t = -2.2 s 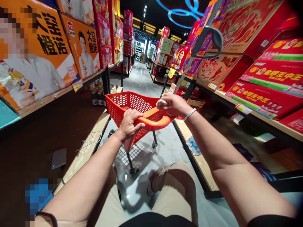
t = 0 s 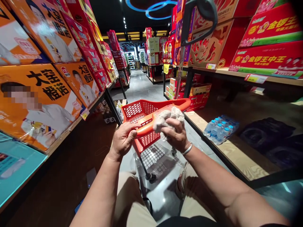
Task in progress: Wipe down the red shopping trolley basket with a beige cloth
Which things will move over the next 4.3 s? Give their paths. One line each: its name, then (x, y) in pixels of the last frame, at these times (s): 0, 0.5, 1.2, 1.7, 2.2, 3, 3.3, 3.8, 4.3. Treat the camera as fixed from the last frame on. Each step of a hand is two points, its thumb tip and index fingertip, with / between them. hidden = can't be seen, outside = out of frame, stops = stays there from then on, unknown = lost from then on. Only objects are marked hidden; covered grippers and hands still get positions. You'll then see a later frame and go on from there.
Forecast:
red shopping trolley: (148, 122) (150, 119) (142, 125) (137, 126) (137, 127) (143, 126) (146, 126) (150, 123) (150, 124)
beige cloth: (167, 119) (139, 131) (148, 113) (145, 115) (142, 117) (166, 109) (170, 108) (149, 127) (184, 107)
left hand: (136, 132)/(140, 126) (117, 134)/(129, 113) (139, 135)/(135, 133) (137, 138)/(133, 135) (136, 137)/(132, 134) (132, 138)/(129, 135) (132, 136)/(131, 131) (141, 133)/(139, 124) (144, 133)/(140, 123)
right hand: (163, 130)/(157, 130) (136, 153)/(122, 151) (152, 115)/(149, 114) unknown

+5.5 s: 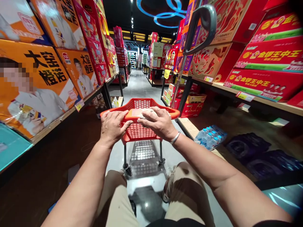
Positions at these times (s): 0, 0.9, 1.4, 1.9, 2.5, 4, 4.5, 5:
red shopping trolley: (142, 122) (143, 120) (142, 121) (142, 120) (136, 122) (132, 125) (132, 123) (135, 123)
beige cloth: (146, 115) (168, 118) (169, 117) (170, 118) (164, 66) hidden (175, 27) (158, 112)
left hand: (132, 121)/(130, 112) (135, 118)/(136, 113) (154, 129)/(153, 117) (151, 130)/(149, 119) (147, 130)/(145, 120) (144, 129)/(142, 120) (141, 127)/(136, 121) (139, 124)/(136, 120)
right hand: (145, 125)/(137, 121) (168, 123)/(165, 120) (167, 120)/(165, 114) (167, 114)/(168, 110) (159, 75)/(158, 73) unknown

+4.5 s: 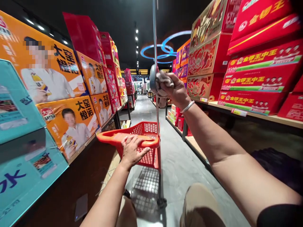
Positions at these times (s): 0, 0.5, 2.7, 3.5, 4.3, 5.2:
red shopping trolley: (141, 144) (143, 143) (133, 150) (143, 144) (144, 145) (148, 145)
beige cloth: (163, 85) (161, 133) hidden (157, 152) (146, 147) (144, 146)
left hand: (148, 147)/(144, 142) (147, 144)/(144, 142) (147, 154)/(141, 147) (137, 146)/(138, 142) (137, 148)/(136, 148) (127, 145)/(126, 143)
right hand: (159, 85)/(159, 77) (159, 136)/(159, 126) unknown

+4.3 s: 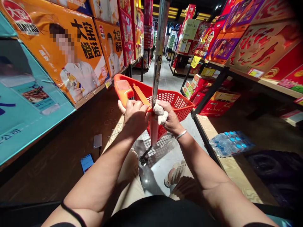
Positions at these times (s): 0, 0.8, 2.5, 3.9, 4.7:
red shopping trolley: (159, 110) (162, 112) (158, 126) (158, 124) (156, 124)
beige cloth: (160, 113) (158, 111) (155, 98) (141, 112) (148, 122)
left hand: (150, 112)/(149, 111) (139, 105)/(137, 102) (136, 103)/(129, 92) (131, 102)/(130, 93) (131, 103)/(130, 94)
right hand: (157, 114)/(159, 102) (158, 114)/(154, 106) (153, 97)/(155, 92) (139, 116)/(136, 114) (149, 122)/(146, 120)

